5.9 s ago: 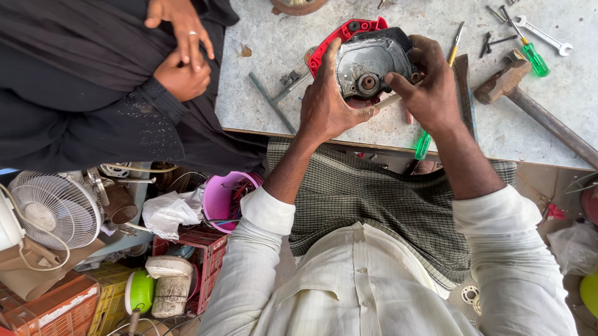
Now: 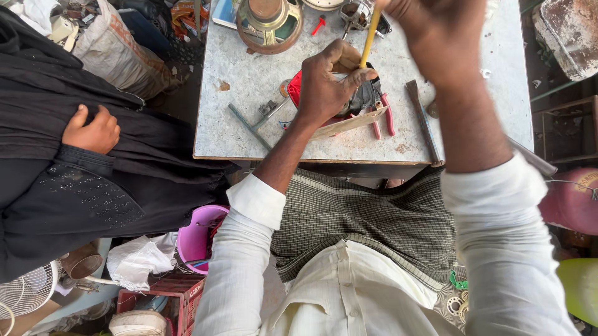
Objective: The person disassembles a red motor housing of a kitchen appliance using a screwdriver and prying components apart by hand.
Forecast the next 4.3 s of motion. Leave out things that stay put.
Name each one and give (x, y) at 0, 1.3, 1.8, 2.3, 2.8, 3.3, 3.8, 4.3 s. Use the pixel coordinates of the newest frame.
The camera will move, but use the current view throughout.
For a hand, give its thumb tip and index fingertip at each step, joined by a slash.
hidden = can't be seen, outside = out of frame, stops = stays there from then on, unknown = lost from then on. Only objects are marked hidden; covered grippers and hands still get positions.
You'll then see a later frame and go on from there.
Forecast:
red plastic motor housing with handle: (296, 89) (288, 85) (278, 110) (278, 93) (303, 74) (290, 87) (358, 75) (356, 65)
black gearbox with base plate and armature: (360, 101) (345, 84) (323, 111) (329, 93) (355, 82) (346, 95) (344, 115) (341, 107)
long yellow screwdriver with green handle: (372, 33) (370, 1) (364, 20) (359, 38) (377, 33) (411, 82) (429, 107) (404, 104)
left hand: (374, 72)/(361, 60) (352, 67)/(348, 56) (357, 89)/(340, 79) (334, 116)/(328, 101) (347, 101)/(346, 89) (339, 98)/(336, 88) (360, 94)/(352, 91) (355, 92)/(348, 85)
right hand: (377, 3)/outside (359, 37)/(372, 18) unknown

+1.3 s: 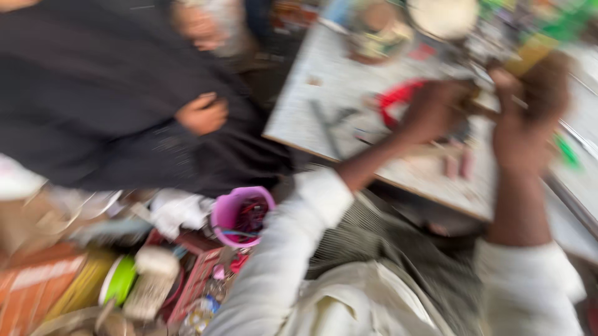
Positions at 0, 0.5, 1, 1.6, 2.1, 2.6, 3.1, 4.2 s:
red plastic motor housing with handle: (397, 101) (374, 120) (378, 105) (415, 96) (396, 104) (468, 119) (471, 109) (417, 155)
black gearbox with base plate and armature: (453, 121) (415, 138) (427, 124) (462, 124) (445, 132) (436, 150) (436, 142) (437, 141)
long yellow screwdriver with green handle: (528, 54) (515, 69) (503, 84) (524, 86) (521, 147) (520, 180) (494, 167) (494, 167)
left hand: (471, 108)/(473, 97) (465, 131)/(449, 115) (423, 147)/(424, 131) (447, 138)/(452, 127) (440, 133)/(441, 121) (465, 137)/(456, 130) (460, 133)/(455, 123) (447, 135)/(445, 128)

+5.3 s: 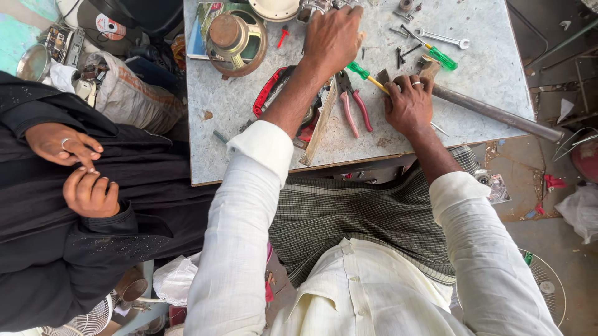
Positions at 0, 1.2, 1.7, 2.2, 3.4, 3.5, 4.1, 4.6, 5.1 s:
red plastic motor housing with handle: (276, 93) (253, 95) (247, 97) (250, 113) stops
black gearbox with base plate and armature: (310, 110) (299, 96) (299, 93) (305, 96) (305, 96) (305, 96) (305, 96) (294, 94) (288, 99)
grey notched metal plate: hidden (231, 116) (218, 123) (162, 143) (212, 122) (205, 117) (205, 117) (205, 117) hidden
left hand: (357, 36)/(355, 24) (292, 137)/(262, 109) (282, 127)/(256, 103) (230, 128)/(226, 124) (234, 125)/(235, 122) (236, 131)/(233, 127) (259, 162)/(255, 156) (257, 171)/(255, 165) (283, 151)/(242, 126)
right hand: (387, 99)/(387, 85) (303, 93)/(298, 92) (287, 81)/(287, 81) (274, 92)/(267, 80) (360, 143)/(359, 131) (365, 138)/(362, 128) (293, 101)/(295, 94) (292, 93)/(291, 91) (316, 86)/(306, 82)

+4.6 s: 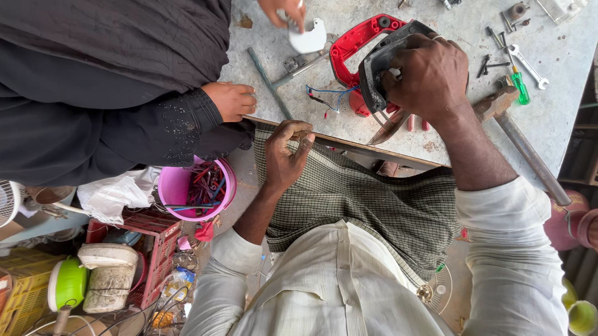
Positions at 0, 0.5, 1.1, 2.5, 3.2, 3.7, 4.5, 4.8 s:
red plastic motor housing with handle: (353, 61) (353, 61) (360, 53) (379, 50) stops
black gearbox with base plate and armature: (388, 67) (401, 75) (397, 76) (411, 72) (415, 76) stops
metal gear spindle with bearing flange: (403, 88) (408, 89) (407, 92) (503, 93) (488, 78) (474, 72) stops
left hand: (314, 135)/(310, 126) (365, 130)/(340, 81) (393, 121)/(367, 53) (376, 115)/(357, 59) (352, 116)/(334, 84) (353, 122)/(333, 87) (352, 123)/(326, 74) (386, 132)/(361, 55)
right hand: (392, 67)/(391, 63) (446, 78)/(441, 69) (394, 112)/(409, 80) (522, 99)/(482, 88) (462, 86)/(492, 70) (482, 69)/(496, 57) (444, 143)/(442, 133) (432, 145)/(444, 127)

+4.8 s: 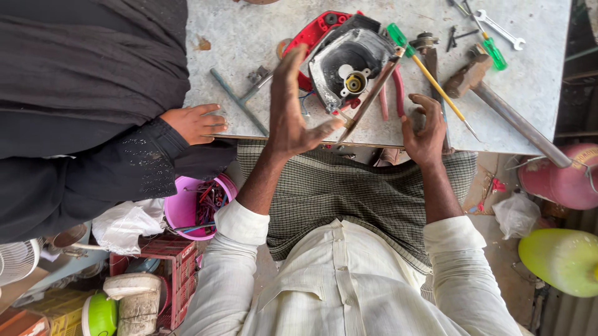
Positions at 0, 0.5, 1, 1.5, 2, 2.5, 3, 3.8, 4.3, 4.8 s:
red plastic motor housing with handle: (308, 47) (311, 44) (309, 46) (312, 47) (313, 43) (306, 52) (330, 71) (330, 71) (330, 71) (339, 60)
black gearbox with base plate and armature: (350, 67) (354, 66) (354, 70) (357, 65) (360, 61) (366, 54) (396, 59) (427, 83) (442, 89) (489, 92)
left hand: (337, 122)/(296, 52) (349, 117)/(307, 55) (342, 113)/(308, 53) (319, 130)/(300, 70) (347, 128)/(312, 69) (353, 124)/(313, 61) (372, 127)/(340, 73) (398, 157)/(386, 77) (313, 142)/(286, 112) (310, 71)/(297, 55)
right hand: (406, 120)/(413, 100) (400, 119)/(415, 101) (398, 120)/(416, 104) (397, 94)/(420, 61) (398, 75)/(409, 59) (413, 70)/(421, 49) (480, 57)/(453, 36) (484, 54)/(447, 50) (490, 68)/(459, 59) (479, 95)/(461, 84)

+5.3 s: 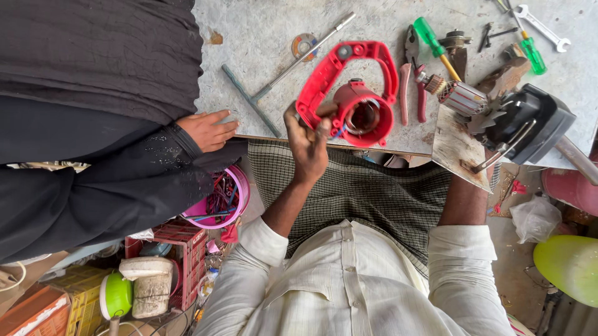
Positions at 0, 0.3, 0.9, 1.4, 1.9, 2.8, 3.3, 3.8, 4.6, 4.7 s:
red plastic motor housing with handle: (350, 95) (348, 107) (347, 112) (341, 101) (336, 91) (349, 83) (361, 84) (362, 85) (345, 82) (340, 79)
black gearbox with base plate and armature: (512, 126) (509, 129) (501, 129) (500, 133) (485, 134) (467, 129) (455, 127) stops
left hand: (325, 121)/(308, 99) (328, 136)/(317, 118) (327, 143)/(317, 125) (320, 134)/(309, 117) (318, 126)/(304, 112) (318, 113)/(302, 104) (317, 114)/(302, 103) (343, 137)/(322, 108) (358, 112)/(340, 92) (348, 108)/(330, 87)
right hand: (499, 118)/(478, 105) (500, 121)/(477, 107) (503, 124)/(478, 111) (523, 125)/(494, 109) (530, 123)/(497, 105) (526, 121)/(482, 104) (515, 115)/(480, 100) (509, 112)/(476, 101) (509, 113)/(476, 106) (509, 114)/(476, 106)

